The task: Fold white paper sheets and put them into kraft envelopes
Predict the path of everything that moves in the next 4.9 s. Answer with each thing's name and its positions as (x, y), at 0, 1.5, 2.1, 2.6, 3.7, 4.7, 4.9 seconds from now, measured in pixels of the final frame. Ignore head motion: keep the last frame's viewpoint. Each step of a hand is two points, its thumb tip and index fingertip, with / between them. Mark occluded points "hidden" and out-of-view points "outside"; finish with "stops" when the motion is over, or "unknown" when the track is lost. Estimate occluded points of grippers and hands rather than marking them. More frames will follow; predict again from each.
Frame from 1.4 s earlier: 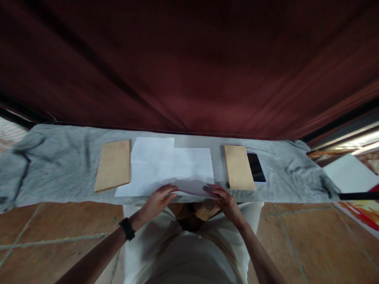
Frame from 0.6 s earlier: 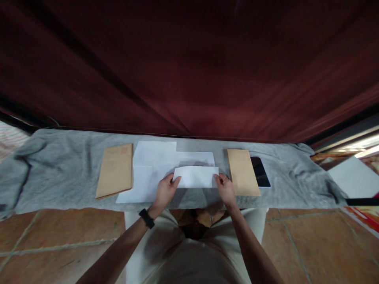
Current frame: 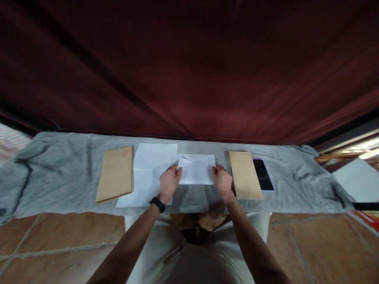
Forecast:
white paper sheet: (196, 170) (196, 169) (195, 169) (196, 167) (197, 168) (199, 174) (201, 181)
left hand: (180, 169)/(177, 169) (182, 163)/(178, 165) (185, 166)/(184, 158) (196, 173)/(193, 162) (195, 172)/(193, 162) (194, 173)/(195, 164) (203, 178)/(204, 168)
right hand: (214, 169)/(216, 171) (211, 163)/(214, 158) (194, 172)/(195, 161) (201, 171)/(200, 161) (203, 163)/(205, 155) (214, 170)/(212, 172) (217, 183)/(215, 186)

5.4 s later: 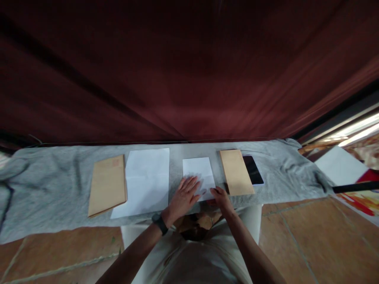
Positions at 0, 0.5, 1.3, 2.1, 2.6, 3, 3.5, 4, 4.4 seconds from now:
left hand: (199, 196)/(201, 183) (196, 203)/(199, 191) (196, 204)/(200, 192) (194, 203)/(193, 188) (200, 203)/(199, 188) (186, 195)/(183, 185) (191, 188)/(190, 182) (188, 184)/(185, 177) (184, 184)/(184, 175)
right hand: (210, 188)/(208, 192) (210, 185)/(208, 183) (187, 169)/(183, 162) (206, 190)/(205, 178) (207, 191)/(207, 179) (207, 191)/(206, 179) (200, 203)/(197, 186) (208, 187)/(205, 184) (212, 190)/(211, 186)

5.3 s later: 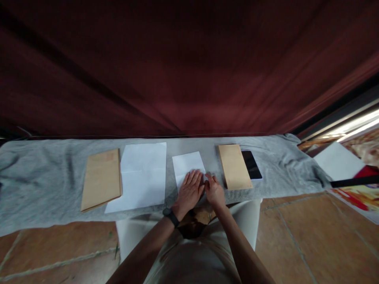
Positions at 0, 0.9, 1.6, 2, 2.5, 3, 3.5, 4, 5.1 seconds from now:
left hand: (202, 186)/(203, 174) (201, 181)/(204, 172) (185, 182)/(182, 169) (204, 175)/(208, 167) (203, 166)/(203, 155) (191, 161)/(190, 151) (198, 187)/(199, 175) (198, 208)/(202, 192) (197, 211)/(202, 195)

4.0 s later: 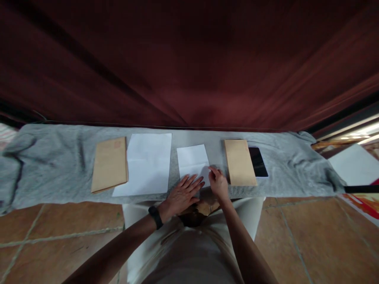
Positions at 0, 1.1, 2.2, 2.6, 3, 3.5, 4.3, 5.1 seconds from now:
left hand: (200, 200)/(205, 185) (198, 202)/(205, 188) (191, 173)/(190, 173) (189, 174)/(188, 173) (189, 190)/(188, 176) (186, 186)/(197, 178) (188, 192)/(195, 183) (183, 186)/(188, 181)
right hand: (212, 174)/(209, 168) (207, 174)/(205, 174) (191, 186)/(186, 180) (208, 194)/(197, 183) (207, 193)/(197, 187) (210, 184)/(201, 178) (213, 187)/(207, 183) (214, 185)/(209, 181)

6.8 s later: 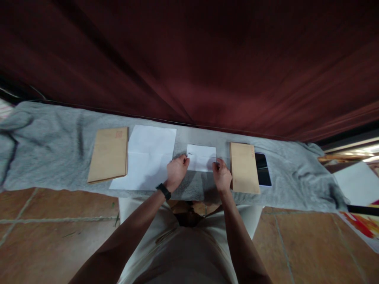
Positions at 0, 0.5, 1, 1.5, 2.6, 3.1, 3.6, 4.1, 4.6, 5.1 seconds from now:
white paper sheet: (201, 158) (201, 157) (200, 156) (201, 156) (202, 155) (197, 167) stops
left hand: (187, 159)/(185, 162) (188, 155)/(185, 157) (188, 151)/(185, 152) (189, 150)/(186, 149) (190, 158)/(189, 160) (185, 169)/(185, 172) (197, 177)/(196, 166) (193, 173)/(189, 159) (194, 174)/(194, 161) (196, 189)/(195, 172)
right hand: (215, 164)/(216, 160) (214, 160)/(216, 157) (214, 155)/(216, 155) (215, 154)/(218, 153) (198, 163)/(201, 153) (198, 176)/(199, 164) (199, 178)/(197, 166) (208, 179)/(212, 167) (200, 172)/(202, 161) (205, 175)/(210, 163)

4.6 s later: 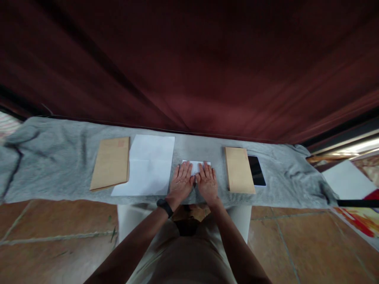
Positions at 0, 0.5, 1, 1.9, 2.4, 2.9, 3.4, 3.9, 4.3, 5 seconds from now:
left hand: (192, 178)/(192, 166) (195, 192)/(193, 175) (196, 193)/(196, 176) (192, 196)/(189, 177) (185, 186)/(189, 177) (185, 181)/(192, 177) (186, 168)/(184, 169) (184, 171)/(184, 173) (186, 171)/(185, 168) (196, 177)/(193, 164)
right hand: (198, 176)/(199, 165) (203, 178)/(207, 167) (198, 183)/(199, 171) (201, 192)/(206, 178) (199, 187)/(199, 175) (199, 184)/(199, 175) (211, 172)/(209, 173) (203, 178)/(202, 168) (195, 181)/(196, 170) (198, 184)/(206, 172)

